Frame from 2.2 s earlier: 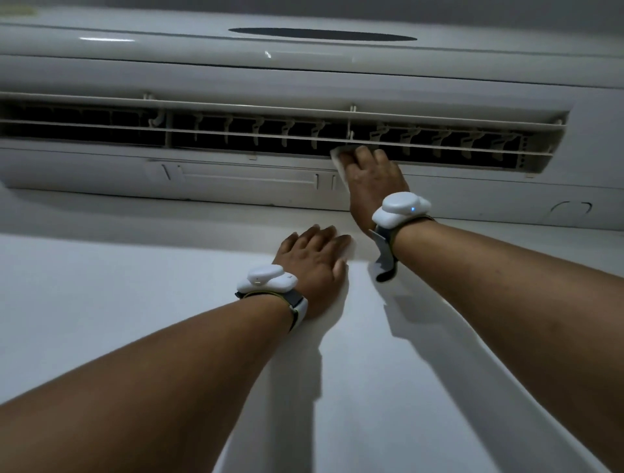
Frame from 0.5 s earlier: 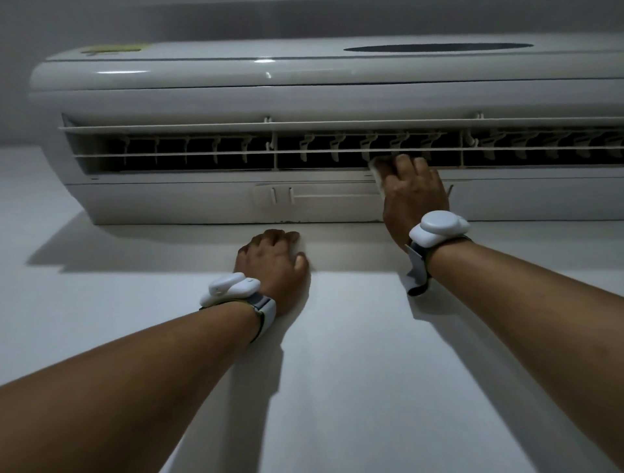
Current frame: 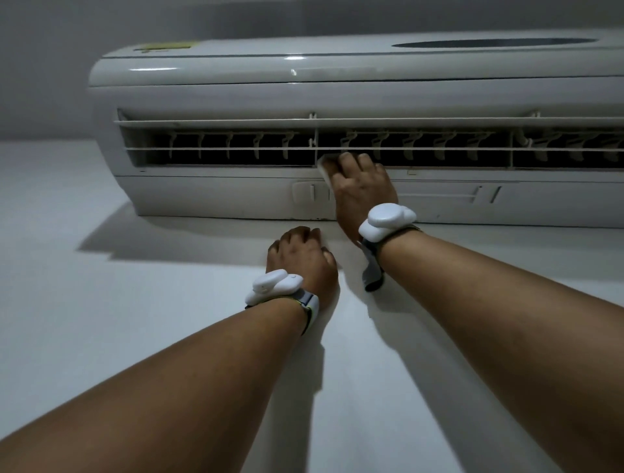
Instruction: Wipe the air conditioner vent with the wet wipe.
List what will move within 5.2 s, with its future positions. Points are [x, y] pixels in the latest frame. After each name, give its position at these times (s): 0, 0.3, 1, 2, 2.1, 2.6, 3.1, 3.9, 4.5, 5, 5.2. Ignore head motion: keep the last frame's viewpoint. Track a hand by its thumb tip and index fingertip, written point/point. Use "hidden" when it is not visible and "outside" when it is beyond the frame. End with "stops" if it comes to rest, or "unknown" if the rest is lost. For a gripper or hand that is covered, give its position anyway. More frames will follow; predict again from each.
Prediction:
white wet wipe: [326, 168] [317, 170] [428, 169] [463, 171] [448, 171] [364, 169] [323, 169] [391, 173] [469, 174] [454, 171] [410, 172]
left hand: [321, 247]/[317, 231] [323, 245]/[318, 231] [350, 243]/[320, 234] [331, 248]/[340, 229] [328, 249]/[337, 231] [307, 244]/[316, 230] [308, 243]/[315, 229] [304, 243]/[315, 232] [306, 242]/[311, 231] [320, 251]/[312, 230] [320, 250]/[314, 232]
right hand: [344, 184]/[331, 158] [335, 179]/[319, 153] [457, 185]/[437, 159] [479, 185]/[468, 162] [462, 181]/[454, 165] [379, 179]/[367, 159] [332, 169]/[322, 158] [403, 172]/[388, 158] [474, 175]/[465, 164] [464, 174]/[456, 164] [421, 171]/[416, 169]

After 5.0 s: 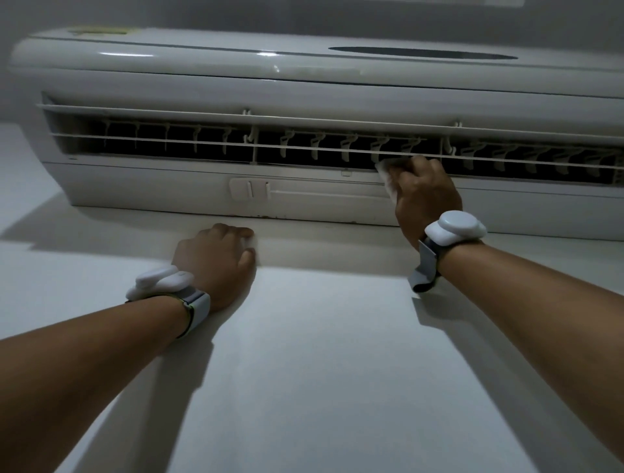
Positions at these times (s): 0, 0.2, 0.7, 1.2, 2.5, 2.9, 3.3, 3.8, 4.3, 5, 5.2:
white wet wipe: [387, 175] [347, 174] [244, 163] [238, 158] [313, 150] [380, 153] [403, 154] [354, 151] [258, 143] [310, 151] [334, 152]
left hand: [251, 248]/[250, 227] [253, 247]/[252, 229] [242, 247]/[244, 228] [245, 248]/[248, 230] [271, 245]/[253, 241] [275, 242]/[258, 227] [275, 242]/[258, 225] [266, 247]/[256, 223] [256, 253]/[252, 227] [257, 251]/[253, 229] [266, 247]/[253, 235]
right hand: [395, 178]/[390, 169] [356, 173]/[354, 171] [257, 171]/[250, 155] [250, 161]/[252, 153] [330, 150]/[315, 136] [403, 158]/[386, 144] [424, 159]/[400, 140] [375, 156]/[361, 148] [271, 150]/[267, 139] [332, 156]/[318, 139] [359, 161]/[344, 145]

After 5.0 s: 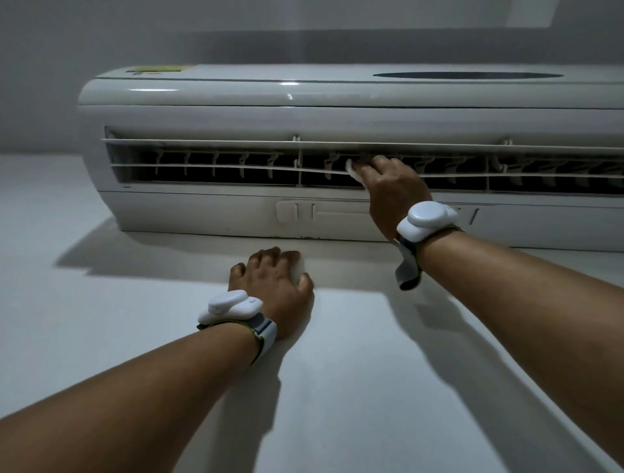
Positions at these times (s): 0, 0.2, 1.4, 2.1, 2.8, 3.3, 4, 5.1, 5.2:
white wet wipe: [354, 172] [377, 172] [357, 168] [310, 168] [415, 173] [457, 173] [447, 151] [386, 148] [369, 147]
left hand: [304, 272]/[296, 249] [311, 267]/[296, 256] [305, 274]/[294, 251] [305, 275]/[294, 255] [317, 272]/[298, 253] [325, 264]/[289, 243] stops
right hand: [377, 176]/[361, 160] [404, 179]/[387, 165] [378, 183]/[366, 167] [333, 173]/[316, 154] [442, 180]/[420, 161] [488, 184]/[462, 163] [462, 149]/[453, 136] [396, 153]/[382, 133] [382, 154]/[362, 133]

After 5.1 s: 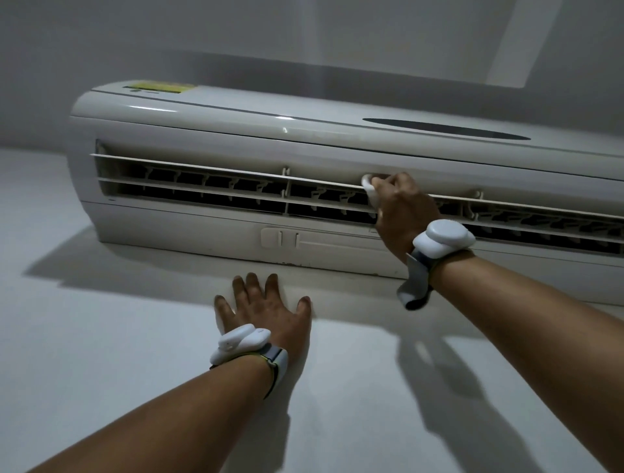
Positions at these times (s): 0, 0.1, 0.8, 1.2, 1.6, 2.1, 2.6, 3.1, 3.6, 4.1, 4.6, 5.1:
white wet wipe: [371, 189] [355, 187] [300, 178] [375, 189] [384, 192] [307, 182] [310, 183] [389, 194] [448, 200] [370, 191] [297, 178] [359, 193]
right hand: [380, 195]/[368, 175] [366, 195]/[349, 173] [328, 199]/[302, 166] [386, 191]/[379, 176] [396, 186]/[399, 195] [312, 180]/[313, 184] [310, 182]/[319, 182] [404, 194]/[405, 193] [468, 201]/[458, 197] [384, 189]/[381, 183] [306, 173]/[303, 169] [365, 188]/[364, 182]

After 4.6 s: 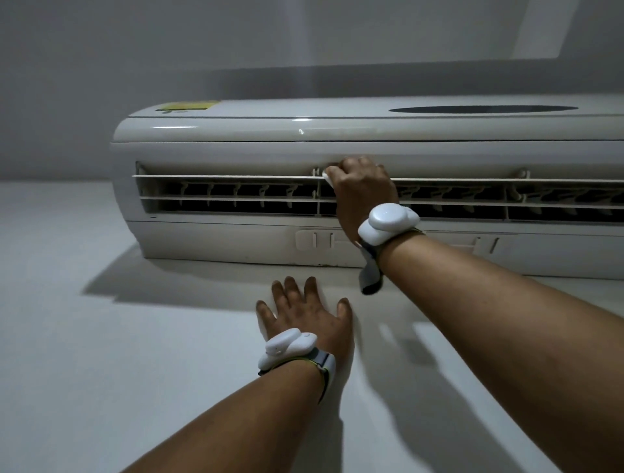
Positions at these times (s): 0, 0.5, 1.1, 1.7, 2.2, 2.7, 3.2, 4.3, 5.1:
white wet wipe: [328, 178] [395, 186] [482, 185] [378, 184] [322, 183] [306, 166] [283, 181] [143, 179] [263, 183]
left hand: [340, 297]/[306, 271] [340, 296]/[308, 271] [339, 297]/[307, 271] [323, 306]/[306, 272] [309, 314]/[301, 275] [307, 317]/[300, 277] [264, 303]/[269, 281] [157, 276]/[156, 260] [172, 271]/[157, 271]
right hand: [338, 171]/[333, 168] [402, 179]/[397, 174] [502, 186]/[490, 172] [381, 175]/[380, 171] [322, 175]/[320, 171] [313, 165]/[305, 153] [288, 172]/[290, 171] [144, 173]/[153, 169] [259, 177]/[273, 172]

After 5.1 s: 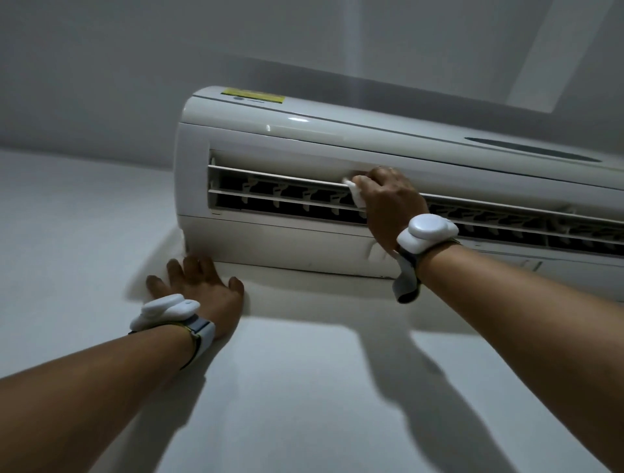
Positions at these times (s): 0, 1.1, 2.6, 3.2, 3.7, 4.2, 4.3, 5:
white wet wipe: [355, 192] [233, 175] [330, 188] [224, 176] [293, 183] [228, 196] [220, 197] [289, 204]
left hand: [231, 276]/[206, 275] [231, 281]/[228, 257] stops
right hand: [361, 187]/[361, 182] [234, 166]/[240, 161] [335, 185]/[340, 174] [228, 172]/[223, 156] [297, 177]/[296, 168] [224, 190]/[232, 187] [216, 188]/[227, 191] [302, 205]/[285, 186]

